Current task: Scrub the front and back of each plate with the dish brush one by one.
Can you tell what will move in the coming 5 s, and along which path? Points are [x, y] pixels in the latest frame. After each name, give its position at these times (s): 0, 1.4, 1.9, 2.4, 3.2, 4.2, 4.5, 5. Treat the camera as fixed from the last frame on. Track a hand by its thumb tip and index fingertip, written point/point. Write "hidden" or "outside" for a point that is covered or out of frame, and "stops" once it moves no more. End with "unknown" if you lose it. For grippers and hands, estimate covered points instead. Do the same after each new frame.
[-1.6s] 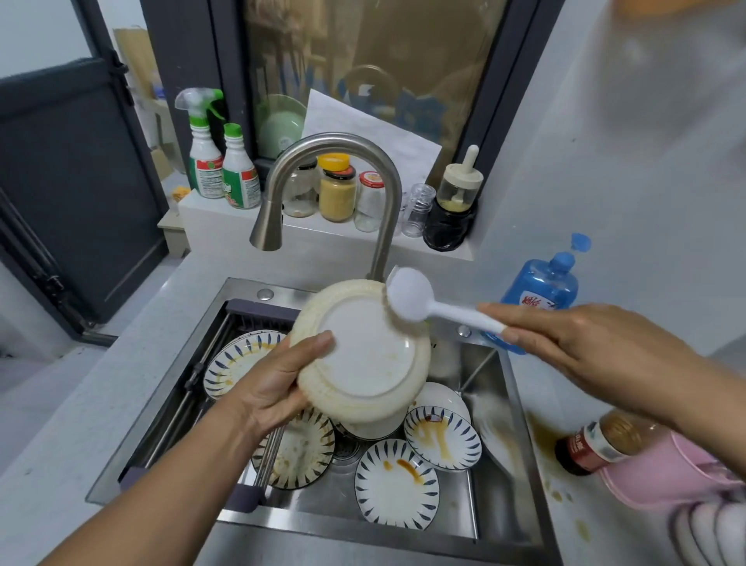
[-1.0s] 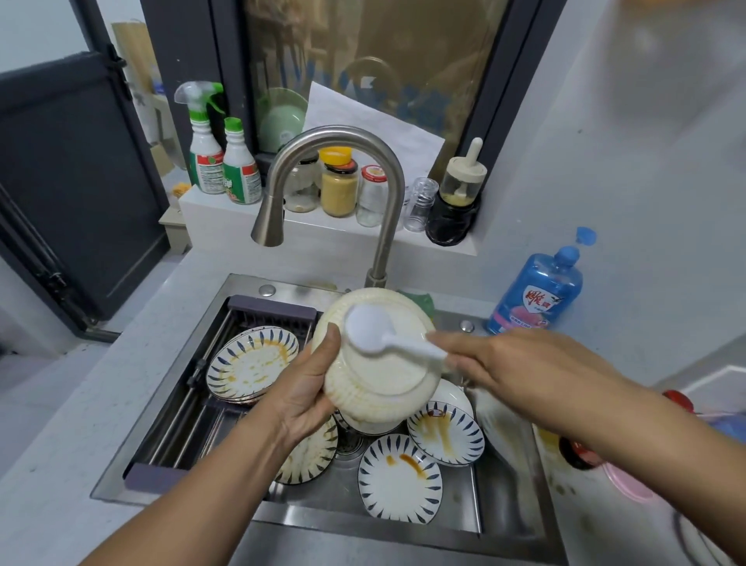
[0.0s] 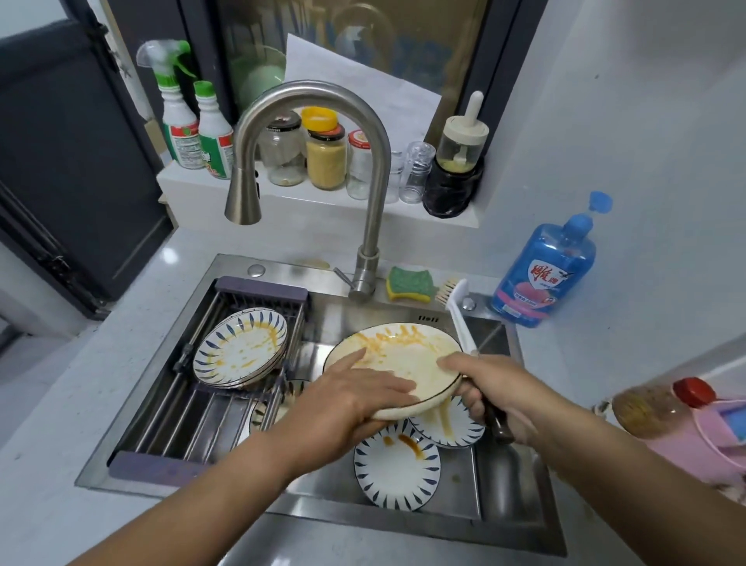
white dish brush: [466, 337] [376, 404] [388, 401] [412, 382] [515, 315] [580, 277] [583, 278] [572, 292]
plain cream plate with dark rim: [394, 368] [310, 408] [303, 416] [296, 422] stops
left hand: [399, 421]/[416, 396] [332, 436]/[336, 430] unknown
right hand: [435, 361]/[448, 375] [390, 432]/[396, 426] [399, 424]/[397, 424] [413, 408]/[414, 412] [500, 326]/[490, 348] [563, 284]/[548, 305] [562, 288]/[554, 308] [554, 300]/[547, 326]

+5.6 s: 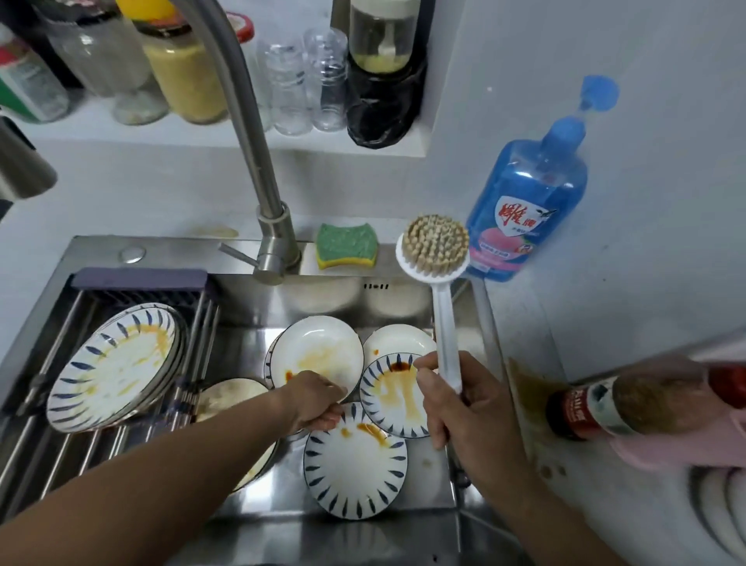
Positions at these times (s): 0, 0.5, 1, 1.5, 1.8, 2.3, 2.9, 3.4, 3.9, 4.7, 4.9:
white dish brush: [446, 338] [429, 356] [422, 351] [372, 377] [266, 383] [236, 391] [224, 448] [328, 424] [227, 519] [227, 428] [180, 450]
white plate with blue petal rim: [399, 394] [399, 394] [395, 383] [299, 368] [276, 367] [254, 364] [245, 378] [220, 371] [213, 381] [238, 439] [227, 441]
left hand: [344, 390]/[340, 403] [380, 411]/[381, 414] [362, 405]/[375, 392] [252, 433]/[268, 373] [222, 462]/[254, 391] [188, 458]/[224, 378] [189, 492]/[230, 416] [156, 420]/[212, 383] [47, 394]/[176, 385] [85, 414]/[189, 414] [83, 439]/[189, 427]
right hand: [422, 375]/[415, 376] [406, 391]/[402, 390] [405, 391]/[402, 387] [412, 398]/[394, 361] [300, 398]/[282, 343] [267, 404]/[242, 349] [252, 467]/[233, 398] [368, 442]/[331, 388] [270, 530]/[239, 474] [254, 446]/[242, 382] [244, 461]/[190, 391]

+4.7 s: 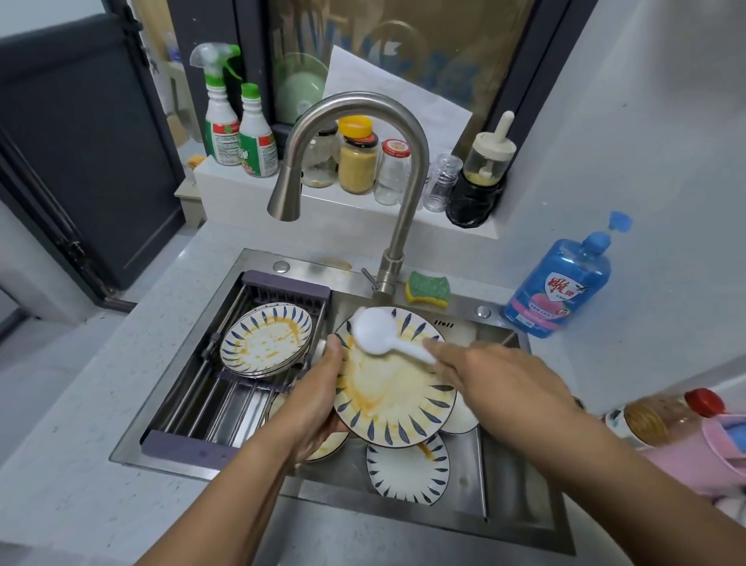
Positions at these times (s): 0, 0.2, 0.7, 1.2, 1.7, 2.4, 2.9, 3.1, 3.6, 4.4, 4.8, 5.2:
white dish brush: [417, 351] [395, 356] [426, 411] [430, 413] [418, 345] [468, 324] [468, 320] [462, 319] [426, 344] [458, 302] [452, 307] [467, 314]
white plate with blue petal rim: [392, 377] [389, 374] [376, 350] [376, 356] [385, 376] [372, 350] [401, 342] [397, 349] [369, 355] [376, 344] [372, 341] [369, 342]
left hand: [333, 335]/[367, 355] [342, 343]/[368, 362] [330, 330]/[353, 335] [327, 337]/[361, 347] [364, 408]/[370, 379] [321, 337]/[355, 349] [390, 352]/[374, 308] [407, 404]/[429, 355] [376, 365]/[364, 333] [381, 364]/[378, 327] [379, 354]/[363, 319] [366, 358]/[358, 322]
right hand: [438, 358]/[424, 332] [431, 365]/[403, 328] [443, 414]/[432, 407] [448, 412]/[439, 412] [463, 359]/[422, 321] [443, 338]/[448, 354] [441, 345]/[434, 345] [433, 345]/[430, 354] [451, 348]/[424, 324] [477, 302]/[452, 291] [470, 312]/[441, 290] [486, 318]/[460, 301]

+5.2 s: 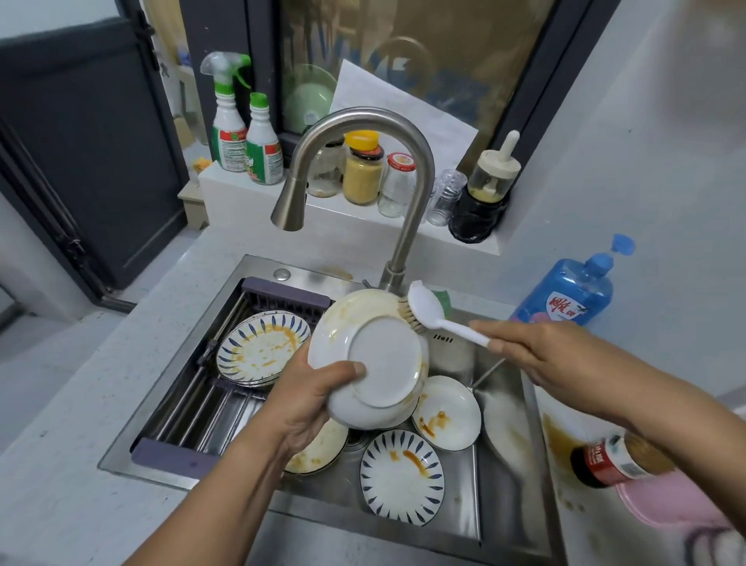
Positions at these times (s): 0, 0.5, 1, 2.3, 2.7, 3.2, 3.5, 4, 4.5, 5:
white dish brush: [469, 334] [462, 295] [433, 309] [476, 324] [453, 280] [418, 298] [426, 326] [440, 322] [451, 320] [472, 314]
white plate with blue petal rim: [368, 358] [399, 355] [373, 369] [359, 338] [384, 340] [394, 356] [369, 350] [376, 353] [380, 363] [374, 351]
left hand: [365, 375]/[358, 337] [380, 383]/[383, 338] [377, 378]/[374, 345] [350, 348]/[334, 320] [365, 359]/[360, 319] [393, 377]/[393, 336] [366, 366]/[367, 327] [372, 370]/[368, 337] [376, 370]/[357, 335] [353, 357]/[346, 327]
right hand: [488, 339]/[462, 320] [439, 352]/[442, 308] [467, 319]/[436, 291] [508, 331]/[476, 316] [432, 343]/[442, 293] [433, 350]/[410, 293] [462, 334]/[423, 300] [478, 334]/[439, 302] [488, 337]/[447, 301] [500, 328]/[468, 310]

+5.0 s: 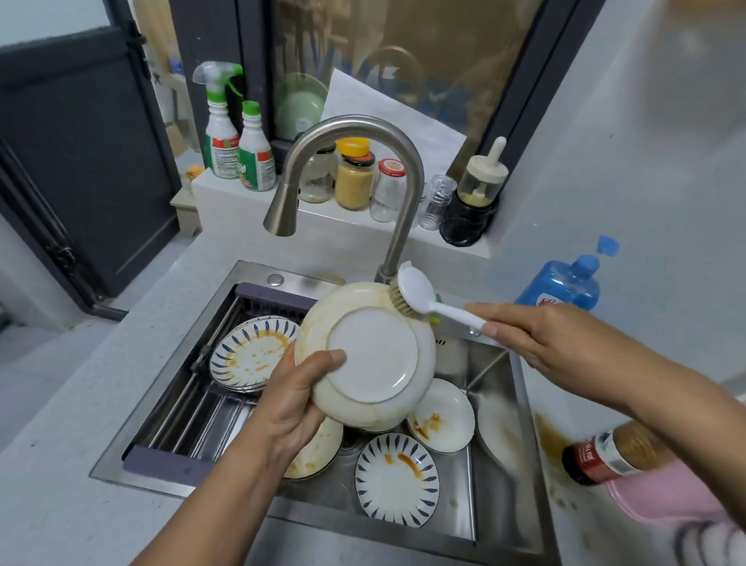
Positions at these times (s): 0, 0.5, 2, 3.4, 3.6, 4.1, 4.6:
white dish brush: [460, 315] [463, 336] [436, 381] [440, 339] [445, 350] [433, 382] [419, 402]
white plate with blue petal rim: [366, 354] [362, 354] [363, 361] [391, 370] [378, 377] [345, 416] [313, 423]
left hand: [345, 360]/[338, 330] [344, 356]/[343, 341] [325, 341]/[346, 337] [350, 361]/[364, 371] [344, 377]/[352, 384] [334, 429]/[341, 437] [319, 433]/[327, 439]
right hand: [487, 328]/[457, 311] [483, 344]/[457, 318] [450, 384]/[422, 360] [455, 391]/[434, 361] [439, 389]/[432, 362] [424, 412]/[418, 400] [415, 431]/[407, 418]

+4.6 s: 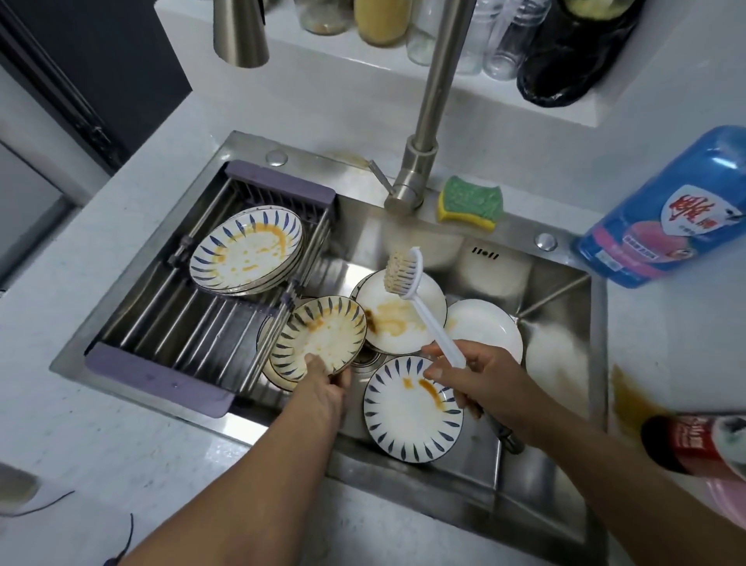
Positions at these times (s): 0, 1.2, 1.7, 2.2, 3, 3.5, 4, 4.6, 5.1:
white dish brush: [441, 335] [463, 337] [471, 338] [481, 330] [444, 323] [419, 356] [565, 351] [527, 368] [415, 357]
white plate with blue petal rim: [317, 337] [309, 357] stops
white plate with blue petal rim: [413, 408] [413, 408] [415, 409] [427, 399] [424, 286] [415, 306] [419, 275] [397, 255] [397, 263]
left hand: [320, 350]/[332, 356] [376, 369]/[376, 377] [375, 384]/[371, 381] [377, 407]/[398, 398] [353, 359]/[405, 300] [345, 391]/[403, 322] [374, 325]/[388, 269] [324, 215]/[360, 222] [294, 196]/[372, 242]
right hand: [430, 370]/[421, 352] [452, 367]/[446, 347] [458, 367]/[454, 349] [472, 356]/[465, 345] [470, 347]/[448, 286] [455, 381]/[427, 297] [631, 388]/[570, 348] [573, 407]/[530, 344] [445, 384]/[417, 317]

